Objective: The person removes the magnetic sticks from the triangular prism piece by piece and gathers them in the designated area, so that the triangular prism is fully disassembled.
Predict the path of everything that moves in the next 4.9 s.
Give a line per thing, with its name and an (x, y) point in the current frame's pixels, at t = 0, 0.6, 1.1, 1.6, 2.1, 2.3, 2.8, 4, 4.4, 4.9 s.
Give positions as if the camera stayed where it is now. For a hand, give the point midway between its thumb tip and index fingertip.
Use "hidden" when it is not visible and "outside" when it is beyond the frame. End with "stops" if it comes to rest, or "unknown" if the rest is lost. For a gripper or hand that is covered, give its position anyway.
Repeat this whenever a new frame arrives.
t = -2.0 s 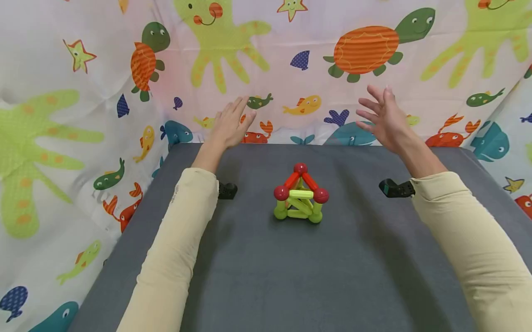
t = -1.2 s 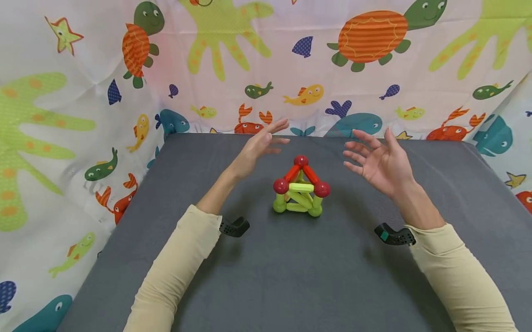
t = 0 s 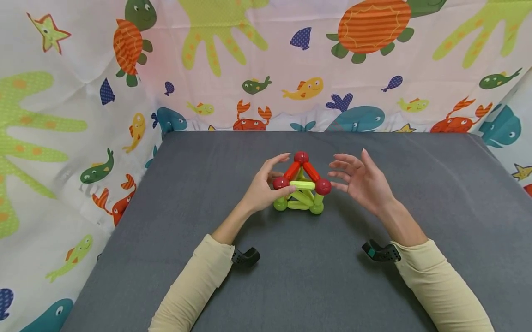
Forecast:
left hand: (293, 172) (300, 180) (300, 182) (300, 181) (296, 179) (294, 181) (292, 182) (291, 180) (291, 184) (292, 185)
right hand: (348, 155) (332, 172) (323, 184) (321, 186) (321, 185) (321, 185) (321, 185) (322, 183) (323, 179) (326, 175)

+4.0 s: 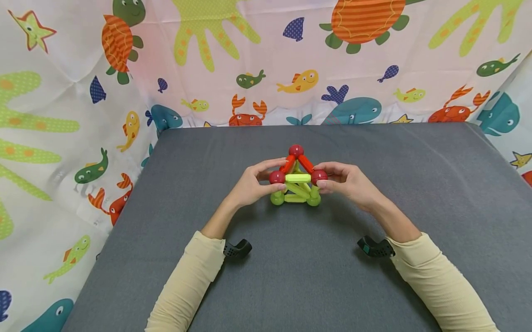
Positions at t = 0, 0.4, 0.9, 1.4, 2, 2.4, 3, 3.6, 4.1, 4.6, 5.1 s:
red magnetic ball: (319, 177) (319, 176) (320, 175) (331, 167) (329, 172) (331, 169) (336, 161) (351, 144) (356, 146) (341, 143) (335, 143)
right hand: (318, 177) (319, 173) (321, 169) (330, 163) (327, 167) (326, 163) (338, 154) (354, 141) (359, 140) (342, 137) (336, 138)

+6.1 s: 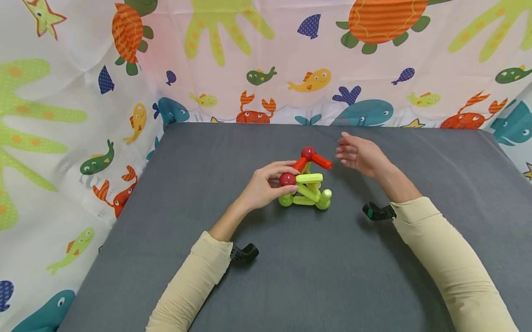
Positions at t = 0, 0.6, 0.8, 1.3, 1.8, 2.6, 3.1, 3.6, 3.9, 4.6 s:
short red magnetic stick: (322, 161) (322, 162) (323, 167) (325, 167) (333, 162) (349, 158) (357, 159) stops
right hand: (342, 138) (316, 155) (314, 158) (316, 159) (326, 153) (348, 148) (361, 153) (361, 157) (361, 156) (361, 144)

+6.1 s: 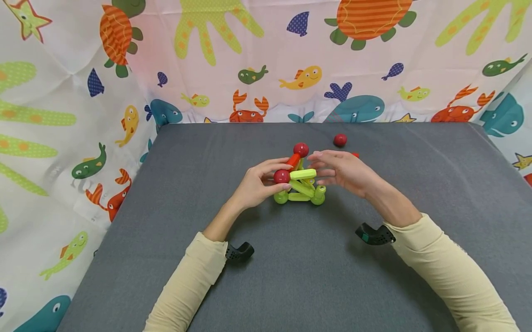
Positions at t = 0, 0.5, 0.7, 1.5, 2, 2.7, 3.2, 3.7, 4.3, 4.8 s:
short lime-green magnetic stick: (303, 173) (302, 174) (302, 175) (304, 171) (321, 157) (345, 158) stops
right hand: (313, 158) (303, 168) (303, 170) (305, 165) (320, 150) (348, 154) (354, 161) (354, 159) stops

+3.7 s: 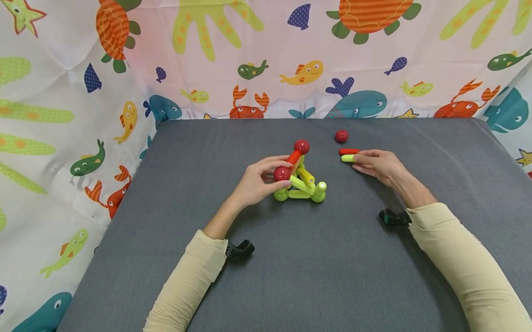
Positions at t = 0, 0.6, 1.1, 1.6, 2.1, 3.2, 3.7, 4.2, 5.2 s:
right hand: (355, 156) (356, 154) (358, 152) (365, 149) (364, 151) (325, 169) (313, 169) (309, 171) (304, 173)

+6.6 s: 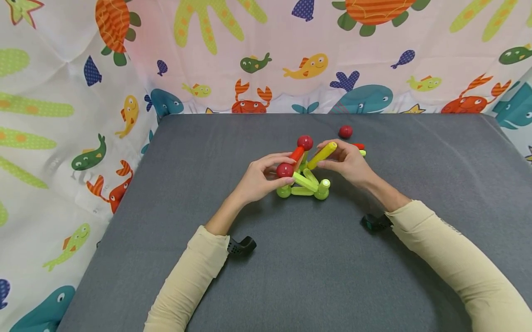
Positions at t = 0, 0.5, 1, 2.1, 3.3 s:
long yellow magnetic stick: (322, 155) (337, 148) (351, 148) (356, 159) (361, 158)
right hand: (319, 158) (337, 142) (356, 140) (367, 154) (316, 154)

